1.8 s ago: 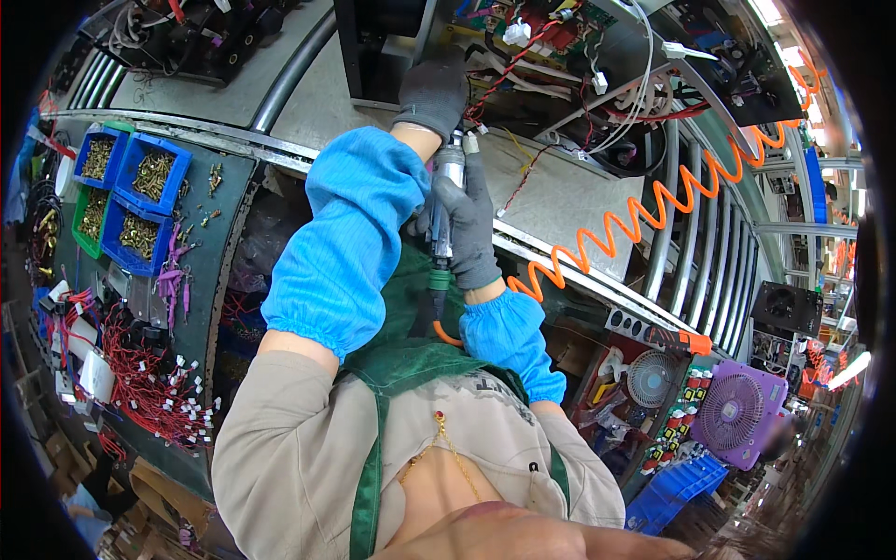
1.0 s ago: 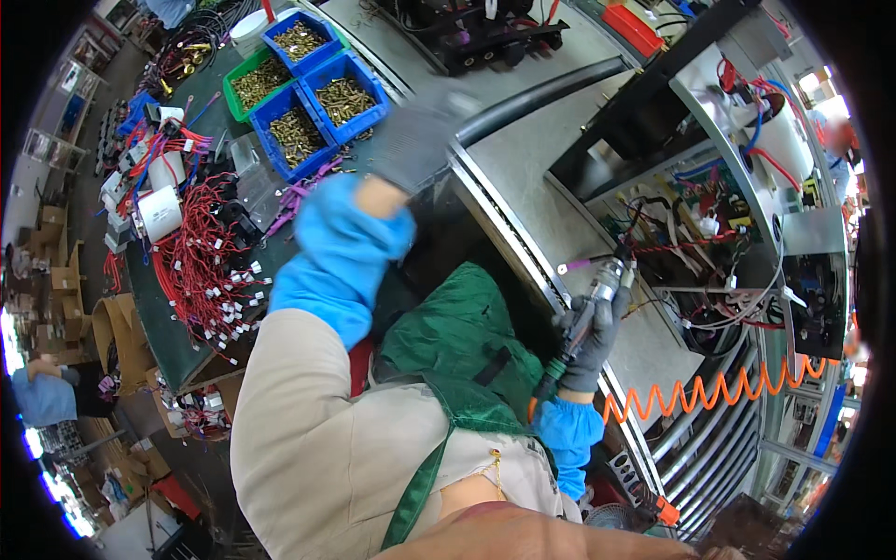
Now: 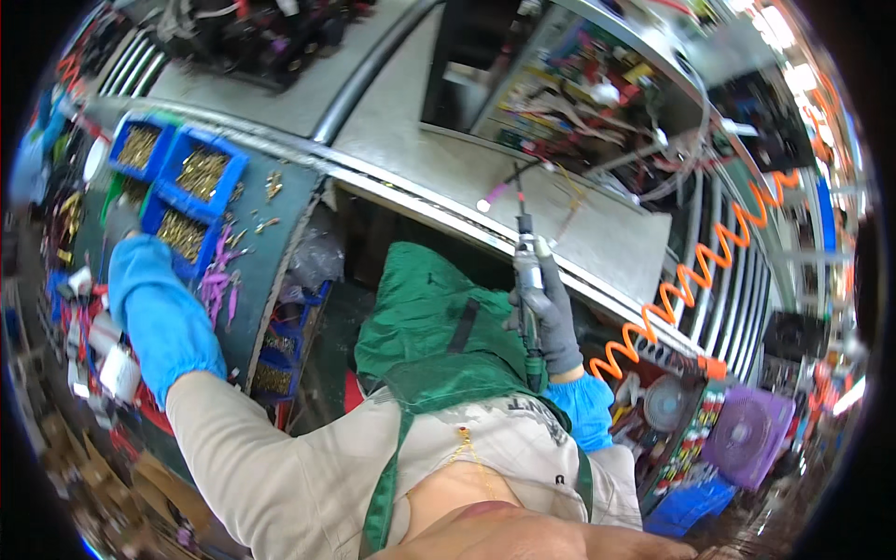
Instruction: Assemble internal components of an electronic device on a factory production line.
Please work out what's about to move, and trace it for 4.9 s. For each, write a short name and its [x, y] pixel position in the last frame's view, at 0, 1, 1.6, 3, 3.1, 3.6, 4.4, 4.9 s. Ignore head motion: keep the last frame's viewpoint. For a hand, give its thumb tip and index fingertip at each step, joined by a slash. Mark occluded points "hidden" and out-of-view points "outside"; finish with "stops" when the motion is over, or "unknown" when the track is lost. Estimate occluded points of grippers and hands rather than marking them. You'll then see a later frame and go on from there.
pneumatic screwdriver with orange coiled hose: [528, 280] [552, 300] [547, 300] [772, 295] [772, 291] [777, 295] [780, 277] [791, 287]
small brass screw: hidden hidden [524, 182] [806, 181] [803, 179] [807, 186] stops
left hand: [130, 202]/[124, 197] [496, 168]/[503, 170] [521, 172]/[526, 184] [761, 176]/[754, 179] [759, 176]/[754, 179] [776, 160]/[770, 170] [719, 200]/[725, 198] [674, 174]/[681, 173]
right hand: [531, 293]/[539, 245] [563, 327]/[558, 270] [550, 331]/[552, 274] [767, 336]/[783, 271] [766, 331]/[782, 265] [777, 331]/[782, 267] [767, 293]/[789, 246] [792, 290]/[800, 233]

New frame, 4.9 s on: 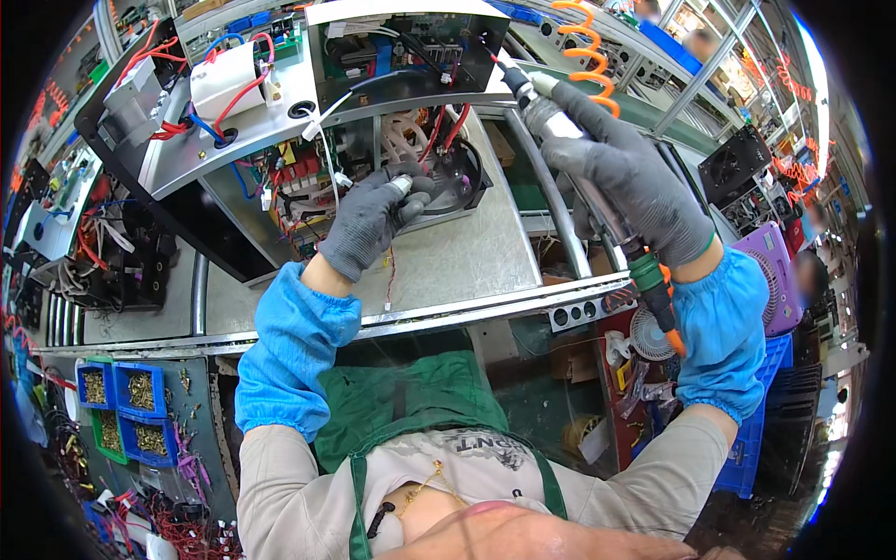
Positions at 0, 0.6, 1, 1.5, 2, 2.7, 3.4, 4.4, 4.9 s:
pneumatic screwdriver with orange coiled hose: [571, 151] [557, 148] [518, 284] [521, 290] [537, 277] [567, 227] [555, 198] [554, 178] [551, 172]
small brass screw: hidden hidden hidden [427, 163] [451, 140] [507, 82] [482, 70] hidden hidden
left hand: [401, 179]/[415, 168] [395, 182]/[406, 179] [407, 167]/[424, 162] [409, 155]/[425, 154] [431, 138]/[447, 132] [465, 84]/[437, 89] [450, 89]/[439, 85] [451, 84]/[436, 87] [442, 86]/[425, 91]
right hand: [555, 157]/[542, 91] [546, 154]/[542, 98] [529, 336]/[511, 248] [530, 341]/[514, 257] [554, 329]/[534, 242] [579, 278]/[565, 194] [568, 234]/[543, 159] [565, 207]/[542, 141] [544, 203]/[531, 138]

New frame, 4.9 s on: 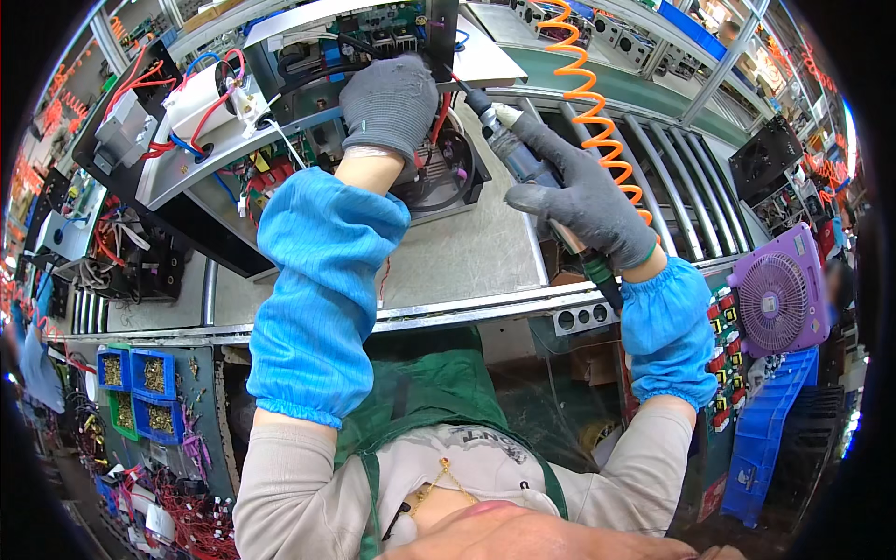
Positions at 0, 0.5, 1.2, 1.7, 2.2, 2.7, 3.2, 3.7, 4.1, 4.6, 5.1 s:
pneumatic screwdriver with orange coiled hose: [521, 162] [515, 158] [518, 152] [521, 183] [449, 288] [452, 266] [341, 267] stops
left hand: [416, 77]/[402, 84] [435, 82]/[418, 88] [434, 87]/[429, 87] [420, 120]/[426, 124] [322, 269]/[327, 251] [350, 288]/[351, 277] [353, 287]/[353, 274] [361, 298]/[358, 279] [331, 244]/[326, 235] [324, 243]/[320, 235] [321, 240]/[316, 236]
right hand: [516, 198]/[508, 126] [512, 165]/[503, 117] [503, 154]/[502, 113] [530, 199]/[511, 150] [451, 300]/[453, 265] [451, 284]/[461, 246] [328, 361]/[340, 335] [325, 304]/[322, 293] [351, 229]/[351, 225] [350, 237]/[355, 228] [356, 231]/[358, 229]

